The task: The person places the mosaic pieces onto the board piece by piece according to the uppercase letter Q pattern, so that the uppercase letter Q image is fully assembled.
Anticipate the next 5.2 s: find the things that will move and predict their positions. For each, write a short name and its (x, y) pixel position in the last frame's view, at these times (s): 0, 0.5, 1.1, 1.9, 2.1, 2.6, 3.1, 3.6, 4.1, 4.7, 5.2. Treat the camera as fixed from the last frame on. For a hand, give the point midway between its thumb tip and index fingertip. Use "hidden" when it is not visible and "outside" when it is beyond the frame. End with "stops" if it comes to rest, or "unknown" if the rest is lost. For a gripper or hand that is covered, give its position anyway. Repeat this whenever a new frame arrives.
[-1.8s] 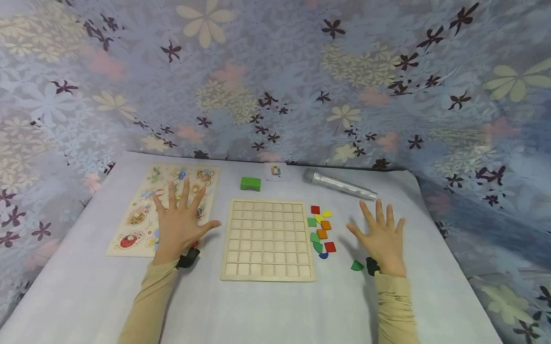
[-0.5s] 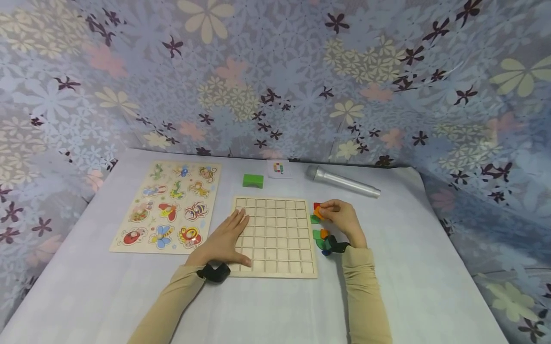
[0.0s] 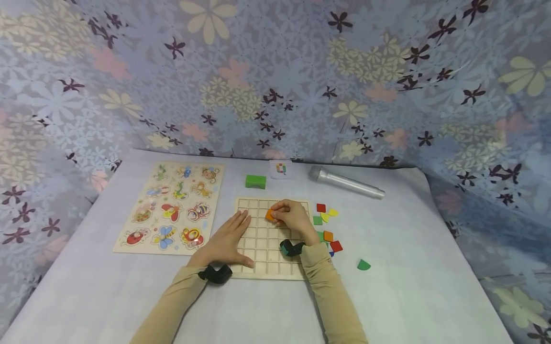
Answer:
yellow quarter-circle tile: (333, 212) (333, 212) (333, 212) (333, 212) (333, 212) (316, 208) (317, 204) (278, 204) (262, 212) stops
right hand: (279, 211) (268, 218) (321, 200) (335, 207) (331, 207) (325, 208) (319, 203) (287, 201) (269, 208) (325, 203) (326, 212)

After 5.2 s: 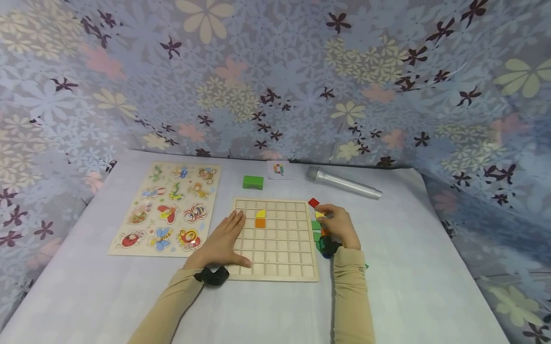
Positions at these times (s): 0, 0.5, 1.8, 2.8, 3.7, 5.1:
yellow quarter-circle tile: (319, 215) (314, 217) (281, 215) stops
green square tile: (316, 226) (316, 226) hidden (316, 218) (288, 221) (282, 224)
right hand: (324, 213) (318, 209) (310, 207) (323, 217) (297, 216) (325, 235)

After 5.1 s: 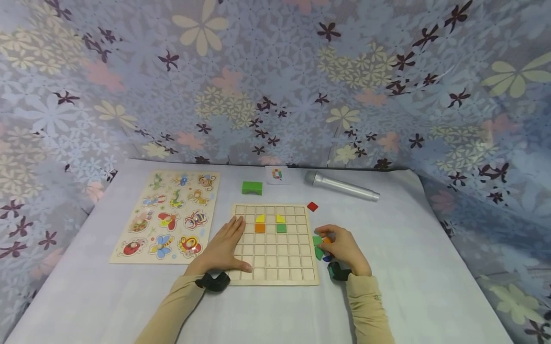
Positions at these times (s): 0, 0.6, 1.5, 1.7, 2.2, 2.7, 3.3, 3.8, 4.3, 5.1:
orange square tile: (325, 241) (325, 241) (325, 241) (325, 241) (323, 234) (321, 228) (317, 231) (290, 220) (262, 236) (259, 237)
green square tile: (317, 241) (315, 227) (282, 241) stops
right hand: (324, 238) (321, 226) (288, 236) (287, 238) (299, 230) (332, 226) (324, 230) (298, 218) (272, 230) (267, 236)

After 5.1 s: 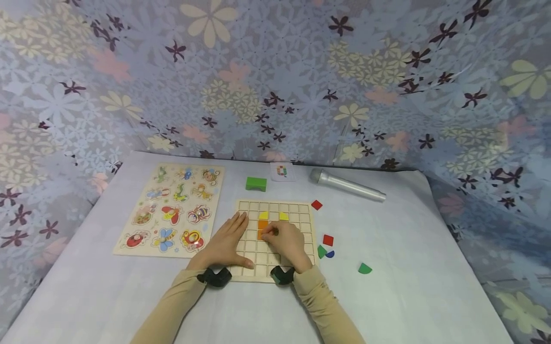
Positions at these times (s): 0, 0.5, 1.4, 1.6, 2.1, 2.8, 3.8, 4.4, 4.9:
red square tile: (317, 204) (317, 208) (318, 213) (321, 216) (308, 217) (274, 244) stops
red square tile: (328, 240) (328, 240) (328, 240) (328, 240) (328, 240) (328, 240) (328, 239) (321, 224) (293, 213)
right hand: (270, 233) (307, 204) (322, 211) (323, 214) (310, 215) (277, 243) (334, 233) (325, 225) (297, 213)

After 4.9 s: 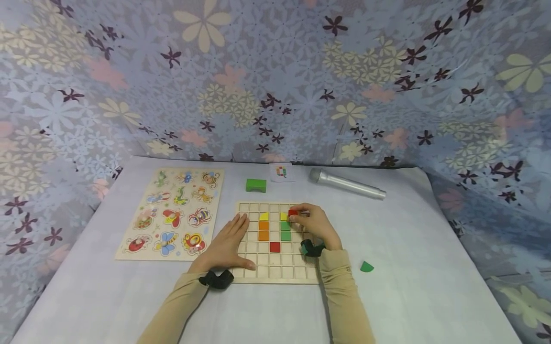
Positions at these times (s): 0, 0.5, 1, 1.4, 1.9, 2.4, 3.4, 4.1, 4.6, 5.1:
red square tile: (294, 213) (275, 215) stops
green quarter-circle tile: (367, 267) (367, 267) (367, 267) (367, 267) (366, 267) (339, 229) (293, 242) (285, 247) stops
green quarter-circle tile: (323, 249) (323, 249) (323, 249) (323, 249) (323, 249) (323, 249) (323, 249) (323, 249) (323, 249) (320, 233)
right hand: (297, 213) (278, 215) (284, 209) (344, 213) (371, 261) (343, 229) (303, 237) (296, 238) (330, 234) (327, 231)

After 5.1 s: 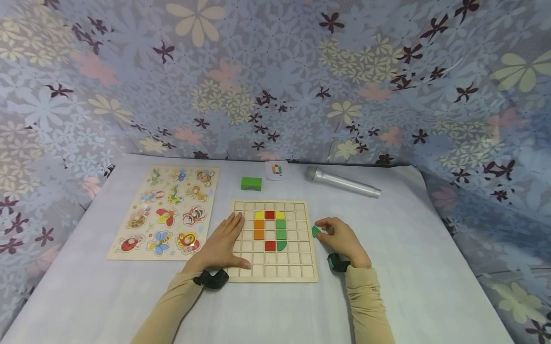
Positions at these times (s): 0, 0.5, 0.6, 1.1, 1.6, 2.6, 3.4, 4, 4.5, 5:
green quarter-circle tile: (316, 231) (315, 230) (315, 229) (305, 227) (264, 238) (259, 244) (255, 250) (259, 244) stops
right hand: (323, 229) (321, 230) (322, 229) (314, 228) (277, 238) (263, 246) (261, 251) (263, 245) (273, 236) (333, 227)

